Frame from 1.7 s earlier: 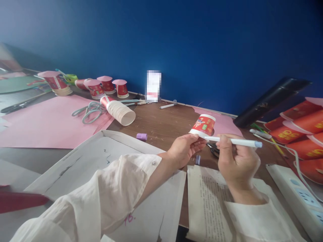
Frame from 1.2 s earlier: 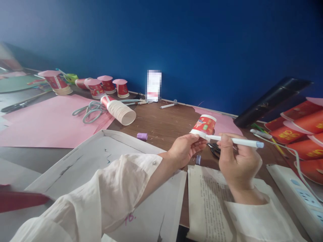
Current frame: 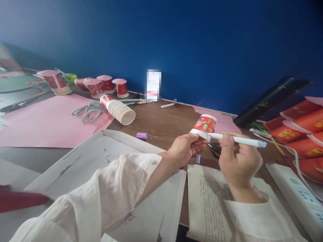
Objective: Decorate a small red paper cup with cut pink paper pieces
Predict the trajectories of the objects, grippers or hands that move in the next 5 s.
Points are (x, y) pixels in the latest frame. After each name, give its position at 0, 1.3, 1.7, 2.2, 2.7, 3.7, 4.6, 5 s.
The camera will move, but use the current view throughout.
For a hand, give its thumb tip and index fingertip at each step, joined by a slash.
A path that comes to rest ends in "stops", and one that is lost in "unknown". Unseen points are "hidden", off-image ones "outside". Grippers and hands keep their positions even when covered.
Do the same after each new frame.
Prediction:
small red paper cup: (204, 126) (204, 127) (204, 126) (218, 130) (216, 132) (205, 125) stops
left hand: (197, 135)/(202, 136) (196, 135)/(202, 135) (196, 135)/(202, 135) (202, 138)/(210, 139) (207, 141)/(212, 141) (201, 137)/(205, 138) stops
right hand: (225, 135)/(221, 134) (223, 136)/(219, 135) (233, 134)/(228, 134) (229, 126)/(219, 126) (223, 128)/(218, 129) (226, 137)/(220, 133) stops

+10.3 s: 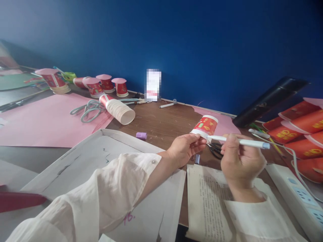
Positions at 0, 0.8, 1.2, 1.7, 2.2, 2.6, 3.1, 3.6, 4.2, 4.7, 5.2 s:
small red paper cup: (205, 127) (206, 127) (205, 127) (206, 126) (207, 128) (207, 129) (208, 129) (209, 129) (206, 120) (206, 121) (218, 124)
white marker with light blue end: (239, 141) (239, 142) (236, 141) (237, 141) (235, 141) (235, 141) (234, 142) (233, 142) (244, 138) (229, 142) (226, 142)
left hand: (198, 136)/(202, 137) (198, 136)/(202, 137) (200, 137)/(205, 138) (202, 137)/(206, 140) (210, 138)/(209, 143) (209, 140)/(210, 143) (209, 142)/(211, 145) (211, 140)/(210, 144) (201, 131)/(206, 132) (206, 131)/(207, 134) (217, 135)/(216, 137)
right hand: (229, 135)/(222, 139) (230, 135)/(223, 139) (228, 135)/(221, 139) (228, 136)/(222, 137) (226, 136)/(220, 137) (226, 136)/(220, 138) (224, 137)/(218, 141) (224, 137)/(218, 141) (235, 132)/(236, 131) (213, 132)/(213, 134) (212, 134)/(214, 141)

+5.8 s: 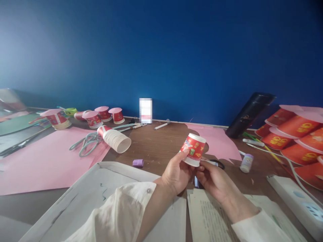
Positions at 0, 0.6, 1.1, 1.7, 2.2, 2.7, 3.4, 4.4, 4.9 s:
white marker with light blue end: (209, 162) (229, 162) (227, 164) (227, 163) (225, 163) (224, 163) (224, 163) (223, 165) (228, 161)
left hand: (189, 149)/(197, 152) (190, 149)/(189, 150) (197, 153)/(195, 156) (199, 154)/(196, 163) stops
right hand: (196, 160)/(197, 159) (221, 159)/(217, 149) (216, 161)/(215, 150) (215, 160)/(215, 149) (215, 159)/(214, 150) (214, 159)/(213, 150) (213, 159)/(212, 151) (213, 160)/(211, 153) (217, 158)/(215, 150)

